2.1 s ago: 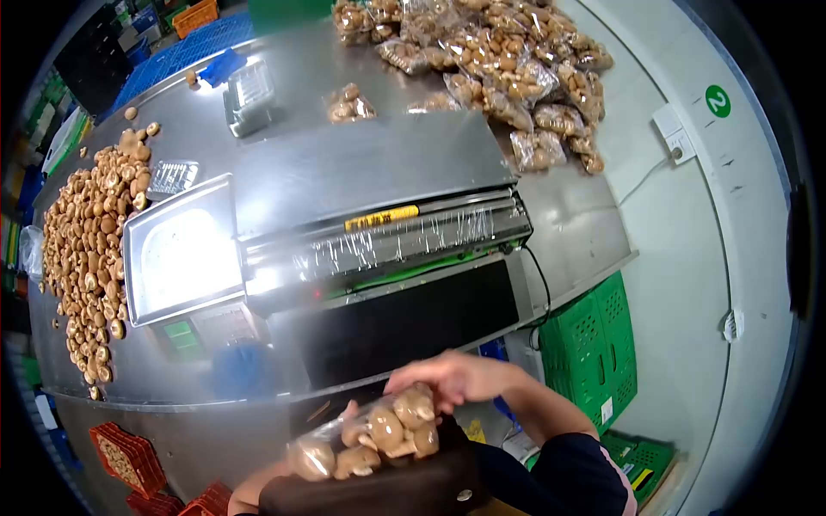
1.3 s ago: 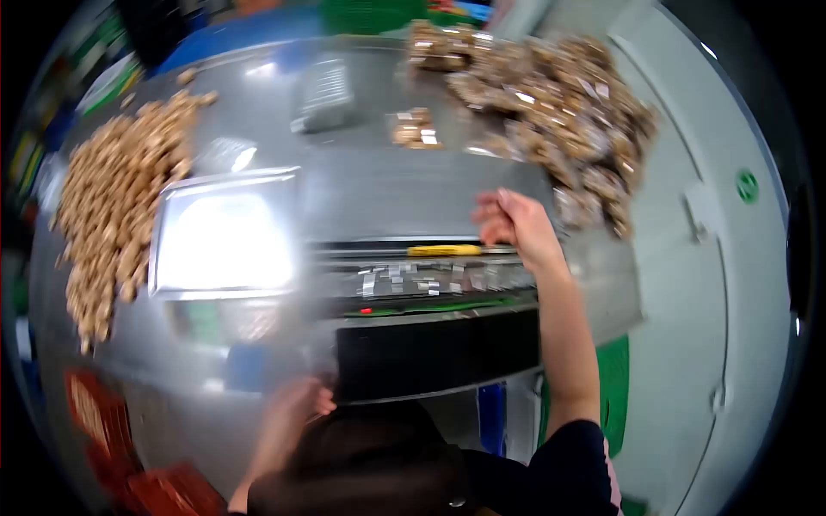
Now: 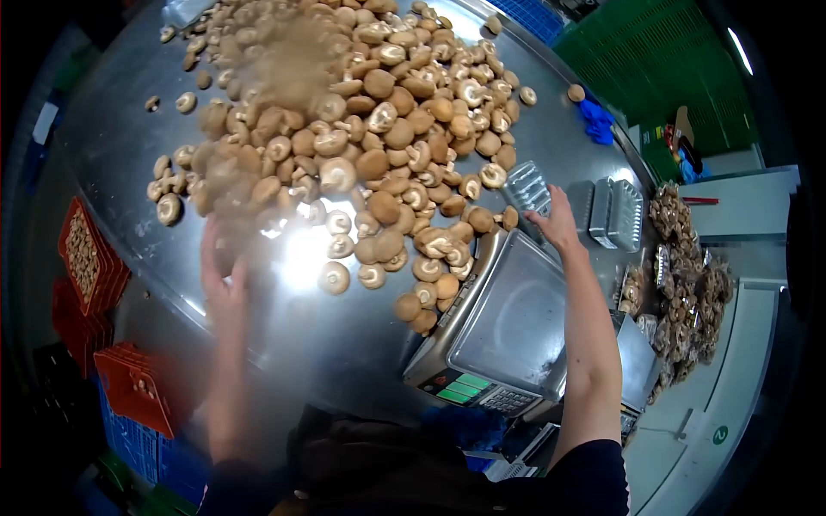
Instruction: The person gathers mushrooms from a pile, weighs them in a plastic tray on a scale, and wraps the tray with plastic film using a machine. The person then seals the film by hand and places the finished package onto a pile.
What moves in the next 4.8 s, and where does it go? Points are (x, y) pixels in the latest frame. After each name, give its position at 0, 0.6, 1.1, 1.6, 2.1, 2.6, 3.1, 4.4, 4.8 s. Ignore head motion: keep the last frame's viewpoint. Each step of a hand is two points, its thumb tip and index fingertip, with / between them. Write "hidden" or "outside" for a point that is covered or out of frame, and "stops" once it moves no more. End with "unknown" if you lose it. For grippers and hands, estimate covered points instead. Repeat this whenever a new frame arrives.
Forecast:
clear plastic tray: (527, 188) (529, 192) (451, 282) (322, 373) (333, 346) (342, 255) (343, 253) (531, 341) (531, 341)
portion of brown mushrooms: hidden hidden hidden hidden hidden (341, 229) (345, 245) (529, 335) (529, 335)
pair of brown mushrooms: hidden hidden hidden hidden hidden hidden hidden (478, 361) (416, 384)
left hand: (240, 257)/(220, 224) (300, 288)/(256, 260) (304, 284)/(274, 245) (280, 378)/(283, 375) (292, 352)/(297, 344) (302, 243)/(311, 238) (296, 255)/(295, 237) (497, 391)/(503, 366) (446, 427)/(455, 390)
right hand: (530, 213)/(551, 186) (531, 223)/(558, 192) (507, 353)/(457, 272) (365, 387)/(362, 371) (386, 353)/(380, 334) (387, 252)/(381, 248) (390, 259)/(389, 245) (537, 387)/(561, 372) (455, 431)/(474, 406)

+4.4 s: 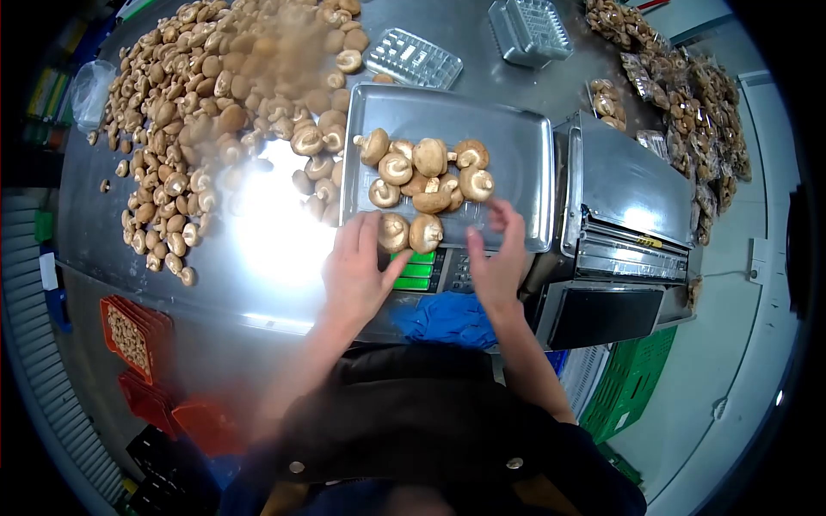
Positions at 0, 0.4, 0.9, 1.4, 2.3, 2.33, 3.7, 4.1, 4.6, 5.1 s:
clear plastic tray: (425, 177) (425, 177) (425, 177) (425, 184) (436, 185) (435, 186) (665, 206) (680, 216) (680, 216) (684, 286)
portion of brown mushrooms: (425, 172) (425, 172) (425, 172) (425, 181) (436, 181) (435, 182) (667, 205) (681, 215) (681, 215) (686, 285)
pair of brown mushrooms: (409, 233) (355, 282) (314, 284) (279, 285) stops
sheet of clear plastic film: hidden hidden hidden hidden hidden hidden (645, 263) (646, 264) (701, 206) (669, 279)
left hand: (402, 250)/(377, 213) (347, 307)/(350, 264) (276, 269)/(250, 246) (420, 181)/(380, 139) (362, 194)/(349, 162) (360, 194)/(350, 163) (643, 207)/(637, 180) (633, 256)/(647, 249) (703, 155)/(693, 134) (674, 248)/(658, 254)
right hand: (469, 231)/(493, 202) (371, 314)/(379, 276) (416, 286)/(408, 270) (451, 171)/(465, 146) (437, 209)/(452, 161) (438, 209)/(455, 161) (689, 212)/(686, 192) (684, 268)/(685, 257) (745, 214)/(744, 199) (708, 275)/(696, 275)

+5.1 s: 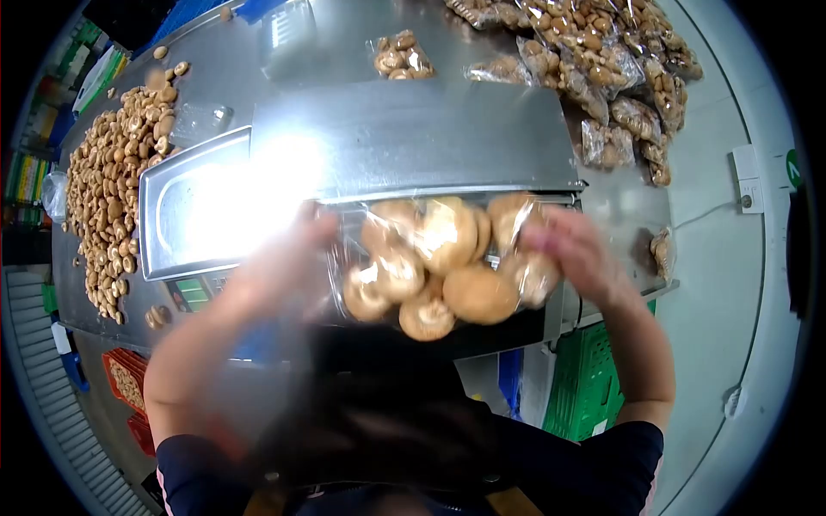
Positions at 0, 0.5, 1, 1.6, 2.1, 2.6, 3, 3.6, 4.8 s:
clear plastic tray: (441, 267) (406, 335) (366, 395) (352, 397) (352, 397) (355, 403) (363, 397) (363, 398) (352, 393)
portion of brown mushrooms: (445, 264) (406, 333) (368, 393) (352, 393) (353, 393) (358, 400) (364, 393) (365, 398) (354, 392)
sheet of clear plastic film: (439, 258) (402, 329) (375, 389) (358, 394) (363, 393) (364, 398) (371, 393) (366, 397) (363, 390)
left hand: (331, 209)/(330, 228) (324, 321)/(318, 326) (283, 367)/(282, 387) (298, 374)/(297, 379) (296, 375)/(296, 386) (295, 372)/(291, 384) (302, 389)/(307, 389) (302, 396)/(306, 392) (269, 372)/(278, 377)
right hand: (520, 227)/(505, 237) (485, 308)/(485, 309) (469, 361)/(475, 386) (412, 383)/(409, 382) (432, 386)/(428, 384) (434, 394)/(425, 400) (444, 371)/(437, 376) (424, 398)/(417, 395) (451, 358)/(457, 384)

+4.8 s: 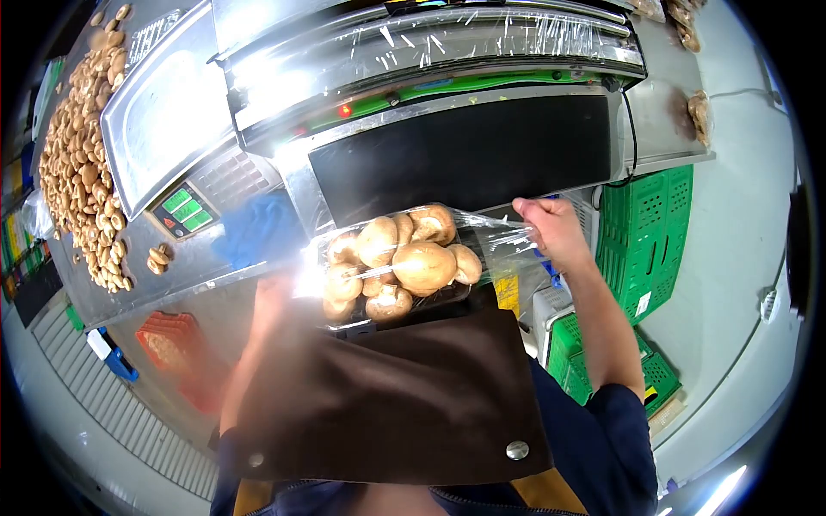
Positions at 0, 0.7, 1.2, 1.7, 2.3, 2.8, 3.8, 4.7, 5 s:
clear plastic tray: (395, 267) (416, 398) (424, 415) (453, 315) hidden hidden hidden hidden hidden
portion of brown mushrooms: (398, 264) (422, 402) (433, 417) (453, 315) hidden hidden hidden hidden hidden
sheet of clear plastic film: (407, 262) (416, 394) (424, 415) (454, 311) hidden hidden hidden hidden hidden
clear plastic tray: (155, 35) (155, 35) (155, 35) (155, 35) (155, 35) (155, 35) (137, 52) (64, 214) (135, 277)
left hand: (288, 269)/(300, 273) (351, 322)/(345, 287) (371, 425)/(456, 326) (436, 247)/(463, 243) (334, 222)/(366, 223) (186, 240)/(204, 237) (92, 243)/(86, 240) (67, 275)/(59, 267) (123, 300)/(128, 299)
right hand: (516, 198)/(529, 233) (356, 350)/(363, 349) (504, 409)/(468, 322) (480, 229)/(465, 268) outside outside (139, 71)/(131, 40) (63, 252)/(59, 219) (109, 259)/(129, 252)

